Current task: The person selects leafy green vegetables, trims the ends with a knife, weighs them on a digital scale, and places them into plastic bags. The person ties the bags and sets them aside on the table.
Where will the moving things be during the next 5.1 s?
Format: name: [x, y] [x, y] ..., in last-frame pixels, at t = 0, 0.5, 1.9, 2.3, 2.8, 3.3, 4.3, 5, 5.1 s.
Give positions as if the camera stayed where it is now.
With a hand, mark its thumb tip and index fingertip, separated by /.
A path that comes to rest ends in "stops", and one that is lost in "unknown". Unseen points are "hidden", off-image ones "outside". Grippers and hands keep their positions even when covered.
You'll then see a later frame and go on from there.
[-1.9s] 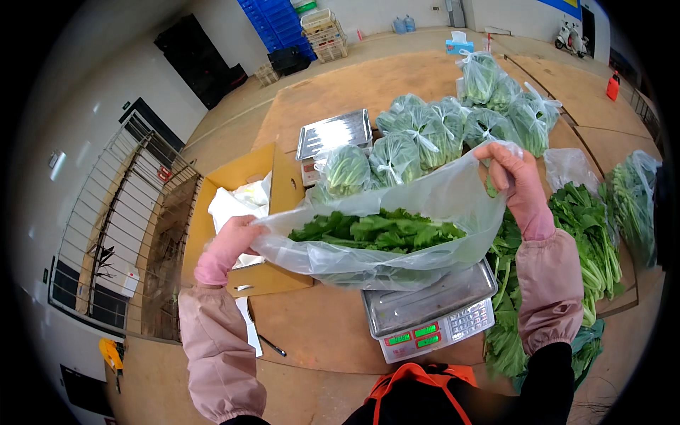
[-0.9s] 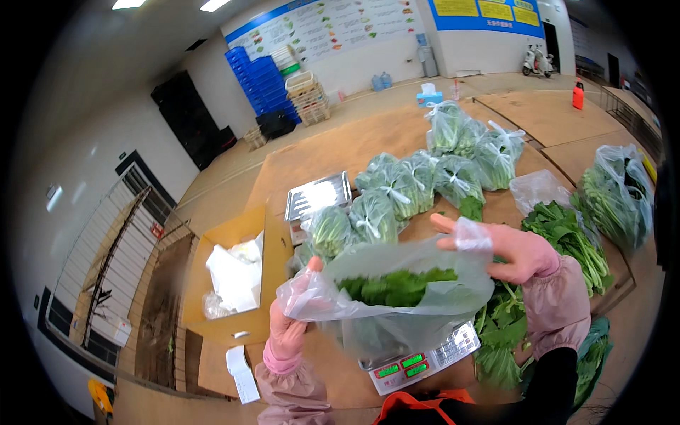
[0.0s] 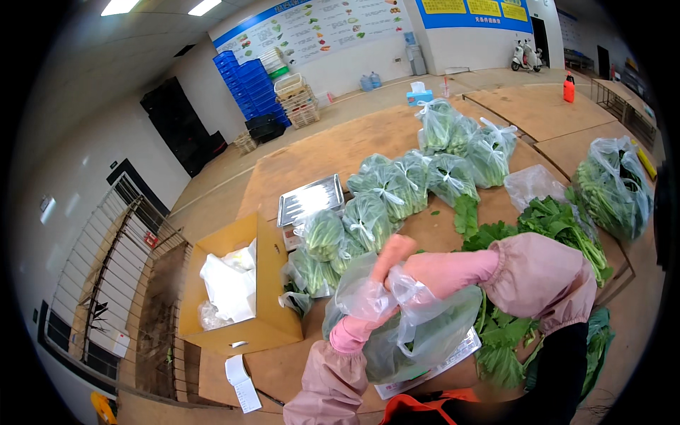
clear plastic bag of leafy greens: [406, 324] [397, 323] [398, 328] [396, 327] [394, 326] [382, 329] [380, 331] [436, 124] [437, 129]
left hand: [407, 291]/[379, 240] [388, 295]/[387, 294] [374, 314]/[359, 282] [389, 312]/[386, 314] [403, 329]/[399, 338] [430, 344]/[412, 350] [392, 264]/[394, 269] [360, 236]/[353, 221] [345, 268]/[338, 256]
right hand: [401, 308]/[391, 298] [382, 258]/[383, 255] [400, 295]/[382, 290] [398, 286]/[385, 270] [391, 277]/[380, 270] [377, 257]/[373, 251] [413, 312]/[409, 300] [447, 103]/[454, 102] [438, 116]/[444, 109]

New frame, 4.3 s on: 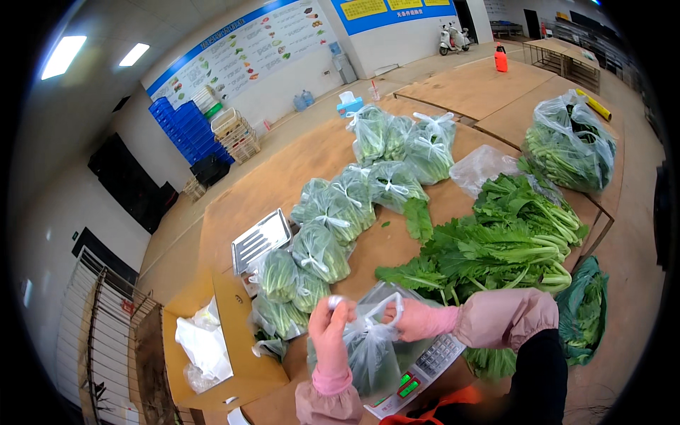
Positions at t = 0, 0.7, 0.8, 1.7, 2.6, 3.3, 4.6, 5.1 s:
clear plastic bag of leafy greens: [370, 348] [378, 126] [383, 133] stops
empty translucent plastic bag: hidden hidden hidden [188, 354] [179, 348] [115, 334] outside outside
left hand: [343, 305]/[348, 308] [312, 274]/[302, 259] [307, 308]/[298, 296] outside outside/[243, 424] [204, 419]/[200, 411] outside outside
right hand: [388, 335]/[380, 325] [378, 107]/[385, 104] [371, 124]/[376, 114] [205, 334]/[204, 328] [198, 332]/[201, 331] [122, 300]/[125, 295] outside outside

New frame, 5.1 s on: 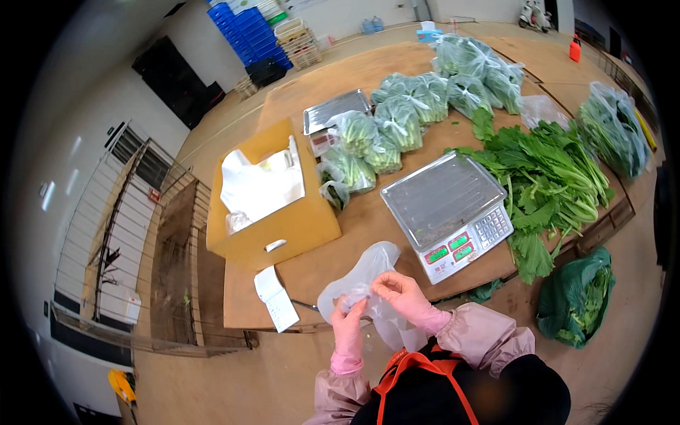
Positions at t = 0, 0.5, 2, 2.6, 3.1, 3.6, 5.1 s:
empty translucent plastic bag: [367, 292] [363, 288] [363, 281] [381, 268] stops
thick head of leafy greens: hidden hidden hidden [573, 177] [554, 165] [603, 95] [529, 68]
left hand: [365, 300]/[359, 294] [285, 310]/[284, 308] [338, 300]/[340, 286] [342, 282]/[338, 267] [391, 253]/[385, 245] [536, 156]/[530, 115] [491, 83]/[421, 30]
right hand: [374, 290]/[374, 289] [452, 245]/[450, 247] [406, 281]/[391, 263] [421, 263]/[411, 261] [577, 191]/[582, 183] [592, 116]/[597, 96] [533, 166]/[530, 162]

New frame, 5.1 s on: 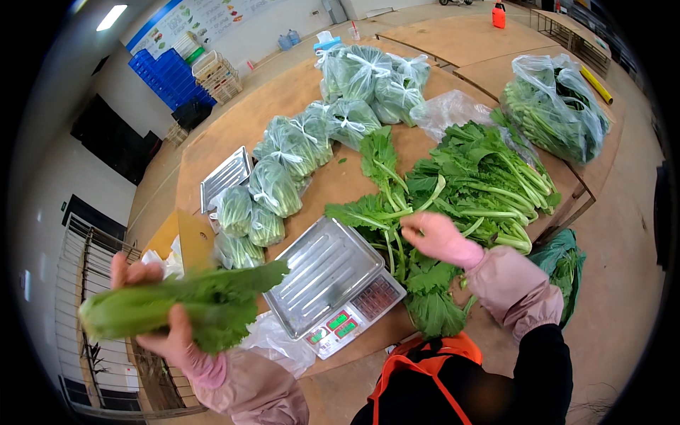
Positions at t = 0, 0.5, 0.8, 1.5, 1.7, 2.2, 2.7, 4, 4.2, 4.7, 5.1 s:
thick head of leafy greens: [181, 303] [213, 358] [218, 364] [247, 364] [209, 403] outside [264, 287] [362, 222] [379, 217] [355, 245] [293, 269]
steel knife: hidden hidden hidden hidden hidden hidden hidden [511, 135] [418, 222] [389, 234] [433, 182]
loose green leaves and stalks: [420, 271] [432, 235] [404, 208] [406, 227] stops
left hand: [179, 307]/[117, 264] [179, 362]/[130, 329] [186, 365]/[135, 330] [193, 373]/[142, 346] [177, 420]/[123, 396] outside [301, 278]/[295, 245] [379, 229]/[359, 183] [400, 232]/[386, 185] [383, 257]/[370, 210] [340, 251]/[339, 215]
right hand: [403, 234]/[401, 226] [437, 234]/[429, 223] [435, 199]/[433, 195] [438, 274]/[438, 259] [441, 269]/[442, 253] [405, 263]/[399, 250] [451, 264]/[454, 249] [515, 159]/[515, 158] [442, 226]/[445, 211] [415, 237]/[417, 223] [447, 197]/[454, 203]

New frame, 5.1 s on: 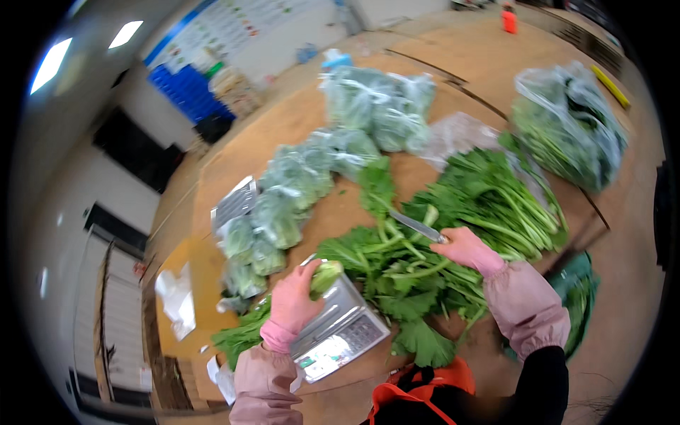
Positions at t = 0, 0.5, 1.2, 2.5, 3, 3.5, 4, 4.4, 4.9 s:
thick head of leafy greens: [274, 311] [294, 305] [297, 309] [311, 310] stops
steel knife: [423, 228] [518, 239] [544, 213] [420, 232] [418, 231] [414, 224] [396, 166] [400, 258] [400, 237]
long-stemmed bunch of leafy greens: hidden [510, 205] [512, 203] [337, 284] [317, 276] [345, 256] [330, 249] [246, 265] [264, 306]
left hand: [319, 297]/[319, 265] [340, 305]/[333, 267] [349, 300]/[347, 271] [399, 252]/[393, 213] [376, 243]/[371, 209] [370, 220]/[359, 194] [330, 211]/[329, 182] [263, 255]/[245, 216] [320, 279]/[317, 257]
right hand: [435, 246]/[444, 250] [521, 256]/[528, 247] [540, 226]/[547, 220] [439, 262]/[443, 255] [418, 251]/[420, 257] [414, 239]/[415, 243] [392, 200]/[384, 197] [423, 257]/[418, 254] [427, 231]/[418, 228]

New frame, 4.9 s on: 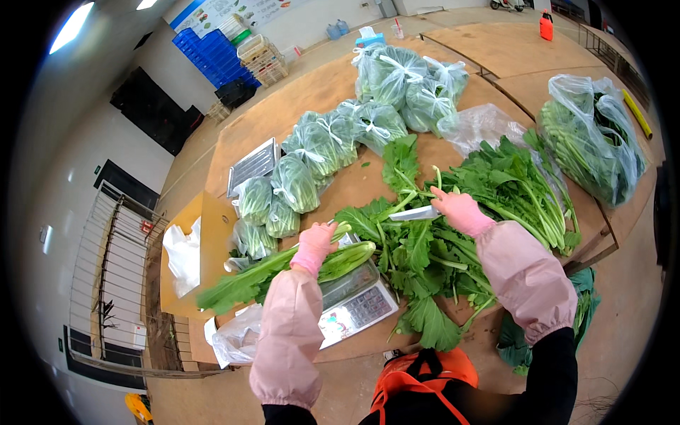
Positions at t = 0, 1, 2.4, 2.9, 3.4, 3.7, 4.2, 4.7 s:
steel knife: [421, 212] [354, 225] [533, 214] [530, 219] [564, 220] [566, 213] [531, 212] [444, 225]
long-stemmed bunch of leafy greens: [274, 268] [298, 276] [296, 271] stops
small bunch of leafy greens: hidden hidden hidden [525, 198] [525, 198] [534, 194] [460, 201] [407, 240]
left hand: [335, 245]/[335, 223] [336, 265]/[329, 250] [327, 280]/[326, 262] [437, 279]/[442, 262] [430, 282]/[434, 267] [428, 281]/[433, 266] [477, 239]/[490, 205] [414, 237]/[414, 211]
right hand: [448, 211]/[440, 206] [371, 234]/[366, 223] [529, 226]/[534, 216] [533, 233]/[537, 225] [554, 228]/[563, 225] [559, 218]/[563, 214] [515, 220]/[514, 194] [440, 237]/[442, 225]

